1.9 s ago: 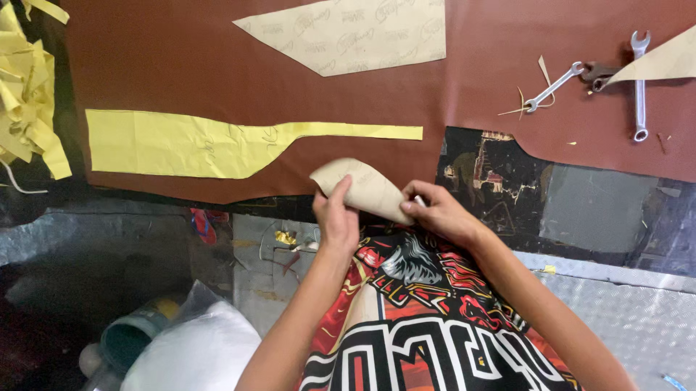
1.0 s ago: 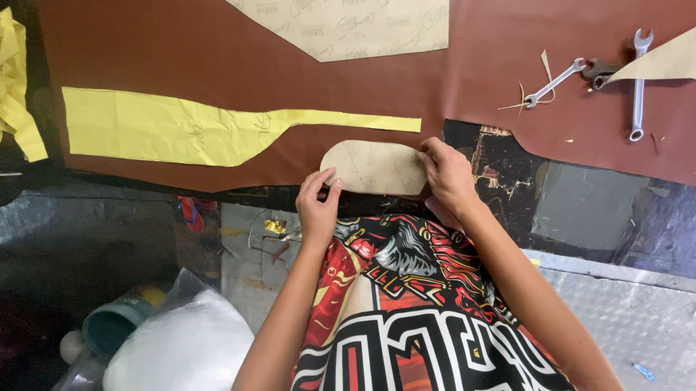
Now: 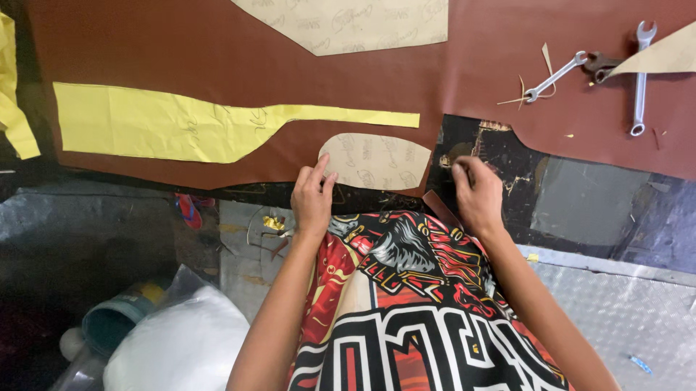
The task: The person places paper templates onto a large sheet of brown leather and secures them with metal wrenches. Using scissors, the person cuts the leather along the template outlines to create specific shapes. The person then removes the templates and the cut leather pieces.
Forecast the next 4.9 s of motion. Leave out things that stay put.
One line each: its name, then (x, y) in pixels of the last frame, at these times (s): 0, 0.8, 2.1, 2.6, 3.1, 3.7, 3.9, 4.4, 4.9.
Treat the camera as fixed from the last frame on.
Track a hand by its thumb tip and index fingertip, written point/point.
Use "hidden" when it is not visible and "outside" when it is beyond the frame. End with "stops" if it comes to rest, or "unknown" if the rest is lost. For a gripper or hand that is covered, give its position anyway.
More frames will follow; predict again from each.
small silver wrench: (556, 76) (556, 76) (551, 71) (532, 75) (347, 121) (363, 113) (385, 122) stops
left hand: (334, 175)/(327, 154) (337, 174)/(328, 149) (288, 174)/(286, 166) (236, 159)/(222, 147) (234, 158)/(220, 147) (234, 163)/(221, 151) (227, 173)/(213, 162) (226, 173)/(216, 161) (219, 175)/(195, 164)
right hand: (455, 166)/(458, 161) (451, 210)/(465, 191) (525, 94)/(541, 96) (534, 101)/(546, 101) (380, 127)/(377, 118) (390, 125)/(393, 115) (415, 118)/(418, 111) (577, 70)/(582, 90) (577, 115)/(589, 113)

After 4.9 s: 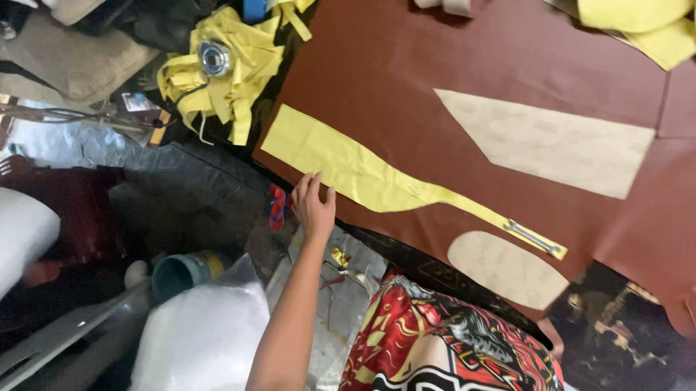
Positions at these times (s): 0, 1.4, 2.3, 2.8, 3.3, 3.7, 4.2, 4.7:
black wrench: hidden (306, 127) (330, 146) stops
large silver wrench: outside outside outside (604, 239) (479, 214) (389, 195) (411, 201) (432, 214)
left hand: (333, 190)/(320, 174) (326, 182)/(313, 163) (379, 212)/(379, 191) (360, 207)/(360, 185) (354, 208)/(355, 186) (358, 211)/(360, 190) (388, 203)/(396, 196) (394, 212)/(402, 205)
right hand: (674, 284)/(686, 287) (349, 142)/(348, 136) (519, 230)/(528, 226) unknown

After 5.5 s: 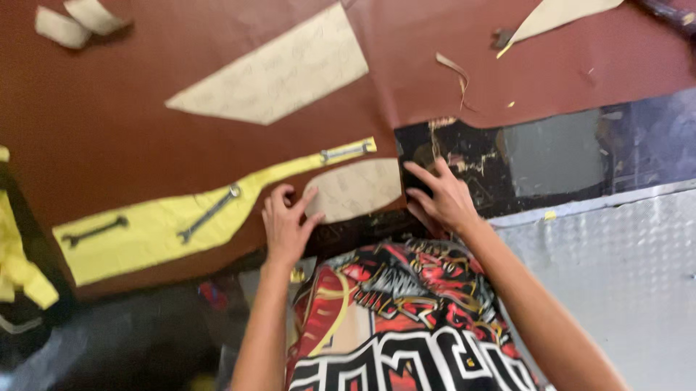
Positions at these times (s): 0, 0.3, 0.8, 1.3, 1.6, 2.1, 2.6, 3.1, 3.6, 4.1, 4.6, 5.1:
oval beige template: (355, 189) (348, 179) (348, 185) (344, 161) stops
rusty brown wrench: (503, 38) (503, 38) (503, 38) (503, 38) (503, 38) (503, 38) (518, 31) (332, 161) (343, 171) stops
large black scissors: (669, 13) (669, 13) (669, 13) (669, 13) (669, 13) (669, 13) (669, 13) (669, 13) (669, 13) outside (686, 10) (601, 87)
white chalk stick: hidden hidden hidden (485, 180) (528, 101) (553, 84) (581, 65) stops
narrow brown leather strip: (422, 217) (422, 217) (422, 217) (422, 217) (422, 217) (422, 217) (422, 217) (422, 217) (422, 217) (422, 217) (385, 229) (373, 223)
left hand: (322, 213)/(316, 186) (318, 206)/(312, 178) (311, 206)/(299, 180) (367, 245)/(367, 236) (399, 223)/(393, 208) (382, 206)/(378, 198) (364, 185)/(324, 180) (368, 178)/(323, 178) (370, 182)/(332, 183) (412, 211)/(406, 208) (397, 189)/(380, 194) (385, 190)/(388, 188)
right hand: (411, 193)/(410, 165) (394, 186)/(385, 159) (431, 190)/(434, 177) (483, 179)/(481, 176) (530, 104)/(537, 86) (518, 57)/(520, 36) (507, 40)/(510, 28) (326, 172)/(318, 167) (428, 121)/(419, 110) outside outside (652, 76)/(657, 98)

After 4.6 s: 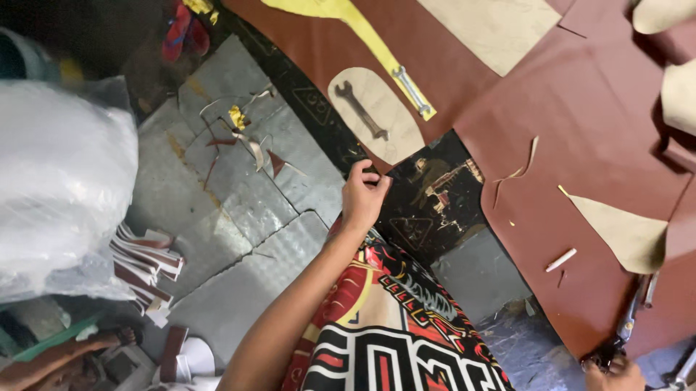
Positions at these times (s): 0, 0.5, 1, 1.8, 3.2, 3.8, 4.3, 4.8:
large black scissors: (626, 326) (556, 303) (430, 197) (420, 177) (402, 173) (387, 166) (382, 160) (379, 154)
narrow brown leather strip: (375, 182) (366, 171) (364, 164) (364, 162) (368, 168) (372, 178) (372, 182) (375, 187)
left hand: (388, 178)/(373, 165) (377, 167)/(379, 169) (381, 163)/(386, 171) (377, 164)/(381, 170) (376, 170)/(380, 174) (379, 176)/(382, 180) (379, 187)/(380, 192) (380, 194)/(379, 199)
right hand: (586, 353)/(612, 354) (570, 330)/(553, 343) (478, 234)/(465, 226) (476, 211)/(461, 198) (449, 211)/(439, 199) (430, 209)/(422, 199) (419, 207)/(411, 195) (412, 203)/(407, 192)

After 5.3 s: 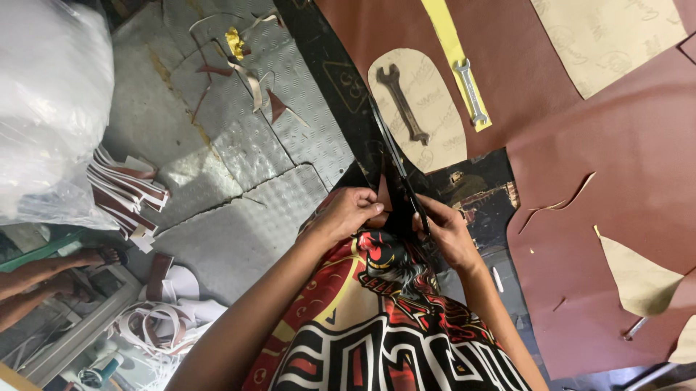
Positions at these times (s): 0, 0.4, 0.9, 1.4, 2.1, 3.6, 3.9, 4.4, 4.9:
large black scissors: (401, 172) (431, 218) (477, 210) (474, 208) (477, 196) (488, 156) (488, 140) (490, 127) (506, 99)
narrow brown leather strip: (382, 203) (268, 135) (277, 98) stops
left hand: (380, 207)/(378, 211) (280, 149)/(270, 137) (430, 154)/(424, 88) (426, 156)/(428, 80) (427, 157)/(431, 81) (428, 158)/(429, 78) (430, 157)/(428, 78) (431, 154)/(428, 74) (433, 147)/(430, 67)
right hand: (416, 217)/(408, 199) (456, 265)/(446, 246) (490, 266)/(476, 248) (483, 256)/(468, 239) (487, 245)/(477, 228) (513, 199)/(499, 181) (512, 186)/(498, 169) (520, 168)/(505, 154) (560, 140)/(543, 135)

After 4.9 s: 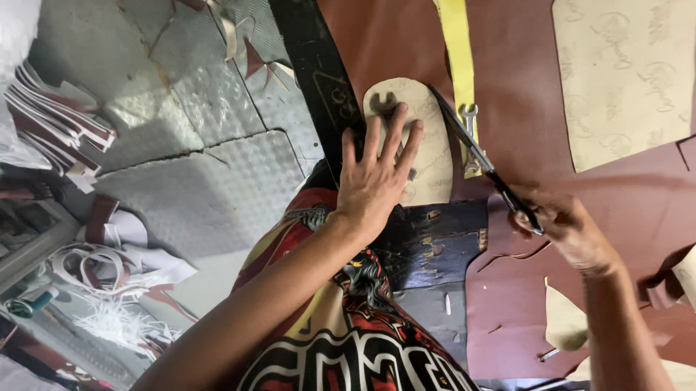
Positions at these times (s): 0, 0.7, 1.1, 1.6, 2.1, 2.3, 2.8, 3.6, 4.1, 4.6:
large black scissors: (483, 161) (519, 119) (527, 88) (516, 67) (496, 62) (499, 61) (500, 75) (381, 202) (380, 189) (377, 190)
left hand: (402, 198)/(416, 124) (403, 170)/(419, 116) (400, 172)/(423, 116) (405, 172)/(424, 117) (402, 180)/(422, 123) (404, 181)/(424, 124) (396, 182)/(426, 132) (366, 97)/(361, 91) (362, 96)/(360, 105) (360, 103)/(358, 109)
right hand: (522, 218)/(508, 206) (577, 161)/(555, 156) (583, 119)/(556, 115) (575, 84)/(545, 80) (584, 69)/(549, 65) (587, 68)/(550, 62) (599, 101)/(559, 82) (389, 260)/(378, 238) (387, 241)/(382, 219) (382, 243)/(380, 221)

